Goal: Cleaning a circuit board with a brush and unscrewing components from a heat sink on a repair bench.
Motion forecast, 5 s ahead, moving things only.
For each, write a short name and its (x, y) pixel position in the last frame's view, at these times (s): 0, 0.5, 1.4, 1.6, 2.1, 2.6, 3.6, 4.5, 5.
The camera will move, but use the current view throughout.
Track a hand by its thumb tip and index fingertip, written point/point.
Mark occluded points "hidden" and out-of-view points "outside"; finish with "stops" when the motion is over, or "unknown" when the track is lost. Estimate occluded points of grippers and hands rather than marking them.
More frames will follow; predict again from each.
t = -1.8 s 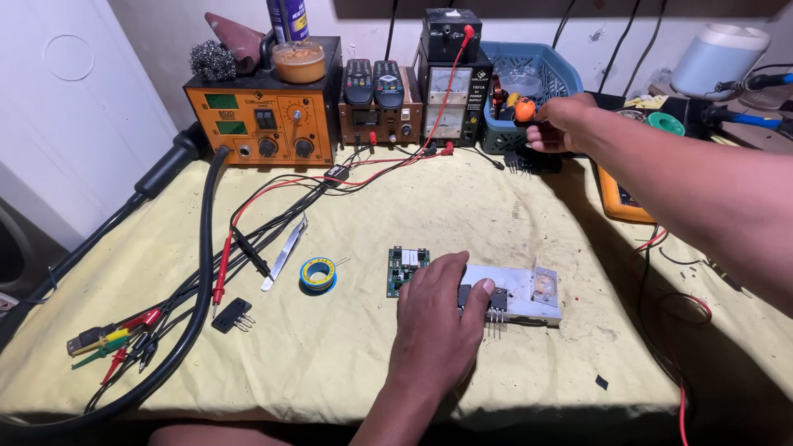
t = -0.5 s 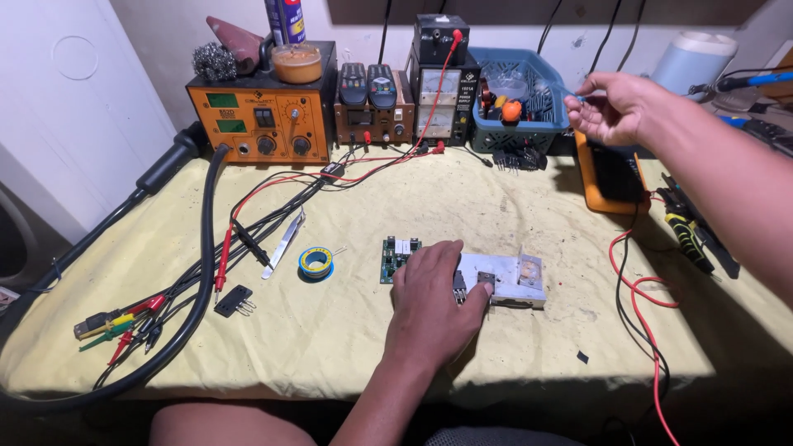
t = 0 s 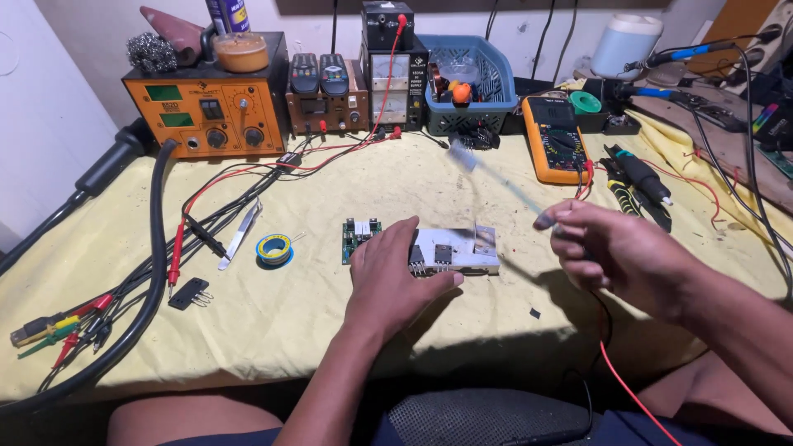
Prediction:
light blue toothbrush: (511, 192) (478, 259) (473, 259) (502, 273) (511, 187) (513, 191) (479, 264) (475, 264) (496, 270)
left hand: (459, 276)/(417, 221) (460, 275)/(410, 213) (459, 276)/(408, 212) (460, 275)/(410, 213) (452, 289)/(413, 193) stops
right hand: (564, 228)/(544, 227) (524, 282)/(500, 259) (515, 284)/(492, 261) (552, 301)/(531, 286) (530, 229)/(514, 244) (533, 233)/(514, 246) (526, 274)/(513, 267) (519, 278)/(510, 270) (534, 281)/(522, 288)

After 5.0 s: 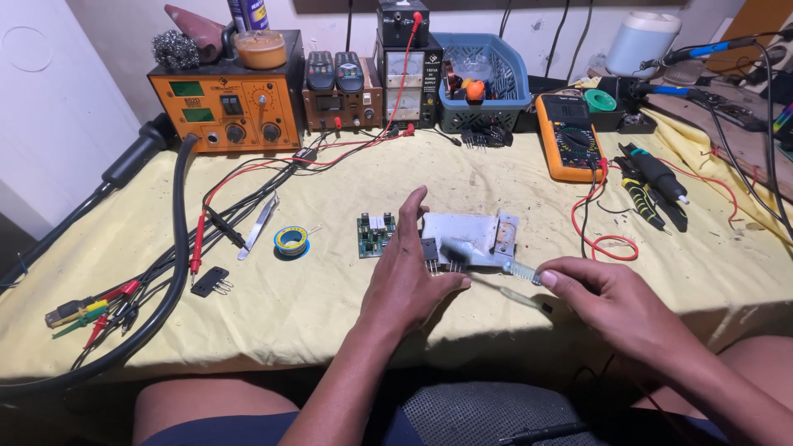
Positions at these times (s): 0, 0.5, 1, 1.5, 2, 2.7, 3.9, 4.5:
light blue toothbrush: (508, 266) (522, 259) (536, 266) (507, 263) (523, 329) (587, 248) (526, 211) (507, 199)
metal heat sink with transistors: (470, 238) (470, 237) (446, 204) (425, 208) (432, 213) (440, 219) (451, 216) (456, 220)
left hand: (469, 284)/(424, 189) (466, 281)/(430, 186) (463, 209)/(413, 187) (444, 218)/(397, 191) (457, 230)/(409, 193) (462, 236)/(415, 196) (445, 259)/(419, 184) (447, 263)/(432, 185)
right hand: (547, 277)/(535, 284) (573, 265)/(568, 287) (584, 275)/(562, 278) (551, 264)/(529, 270) (569, 308)/(548, 320) (631, 257)/(606, 257) (524, 212)/(517, 194) (480, 212)/(479, 210)

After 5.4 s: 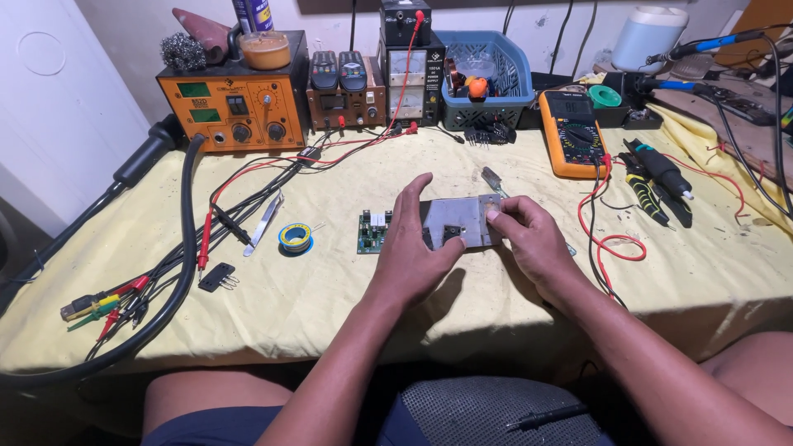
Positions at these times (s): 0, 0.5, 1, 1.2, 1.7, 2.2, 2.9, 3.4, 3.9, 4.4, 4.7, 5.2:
small green circuit board: (375, 232) (379, 227) (379, 228) (375, 224) (384, 247) stops
left hand: (457, 245)/(430, 176) (384, 227)/(369, 206) (381, 238)/(367, 206) (382, 235)/(354, 190) (399, 256)/(352, 214) (398, 263)/(356, 207) stops

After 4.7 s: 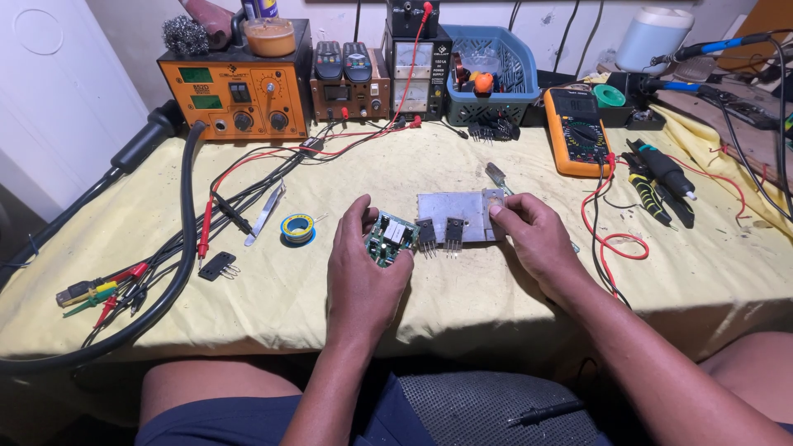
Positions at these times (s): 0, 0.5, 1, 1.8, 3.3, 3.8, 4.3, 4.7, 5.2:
small green circuit board: (390, 238) (390, 240) (389, 240) (388, 243) (400, 247) (399, 249) (397, 253) (398, 253) (387, 240)
left hand: (401, 254)/(364, 198) (402, 255)/(365, 199) (405, 250)/(362, 203) (400, 253)/(366, 204) (414, 255)/(375, 207) stops
right hand: (493, 207)/(494, 205) (493, 208)/(494, 205) (489, 206)/(492, 205) (487, 213)/(496, 192) (481, 219)/(504, 198) (480, 224)/(501, 201) (477, 227)/(497, 203) (475, 227)/(495, 203) (496, 216)/(504, 202)

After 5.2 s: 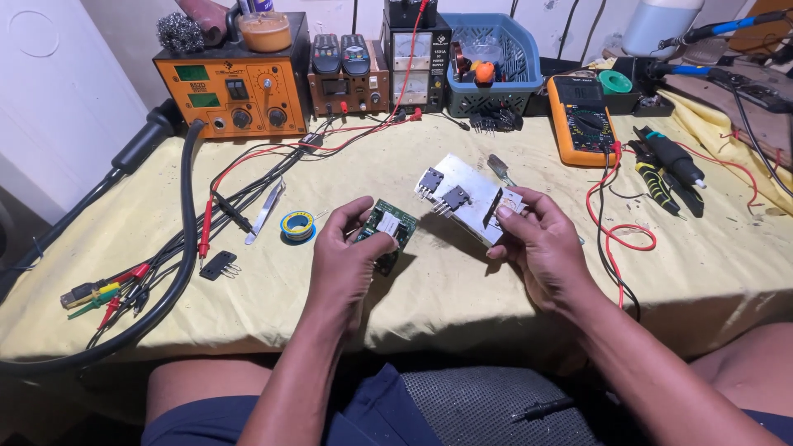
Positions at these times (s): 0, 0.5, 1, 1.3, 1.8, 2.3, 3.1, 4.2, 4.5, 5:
small green circuit board: (385, 235) (420, 235) (418, 228) (414, 244) (410, 248) stops
left hand: (392, 248)/(373, 206) (416, 236)/(416, 205) (417, 226)/(410, 202) (418, 229)/(408, 217) (417, 234)/(403, 221) (411, 220)/(394, 214) (409, 222)/(391, 212) (413, 228)/(394, 215) (411, 226)/(393, 213) (407, 224)/(389, 213)
right hand: (496, 208)/(504, 193) (501, 210)/(497, 193) (504, 210)/(500, 188) (497, 214)/(501, 185) (492, 219)/(494, 186) (490, 221)/(492, 191) (491, 219)/(491, 192) (492, 215)/(495, 183) stops

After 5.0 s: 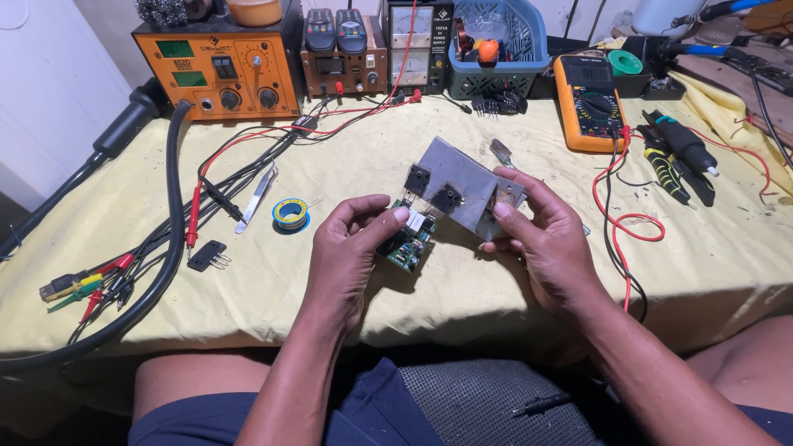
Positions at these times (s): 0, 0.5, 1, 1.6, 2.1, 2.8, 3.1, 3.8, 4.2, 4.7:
metal heat sink with transistors: (467, 187) (466, 187) (467, 185) (466, 186) (467, 187) (467, 187) (478, 179) stops
small green circuit board: (408, 235) (407, 237) (406, 235) (405, 235) (406, 235) (406, 236) (399, 240) hidden hidden (366, 249)
left hand: (409, 212)/(389, 200) (406, 214)/(385, 202) (406, 214)/(386, 200) (403, 212)/(383, 200) (407, 215)/(385, 201) (408, 215)/(386, 202) (398, 221)/(386, 204) (433, 172)/(433, 175) (427, 179)/(425, 176) (446, 193)/(441, 201)
right hand: (493, 206)/(497, 169) (493, 207)/(497, 168) (493, 206)/(498, 166) (493, 206)/(498, 167) (492, 208)/(497, 166) (493, 206)/(497, 167) (507, 201)/(510, 168) (514, 196)/(514, 168) stops

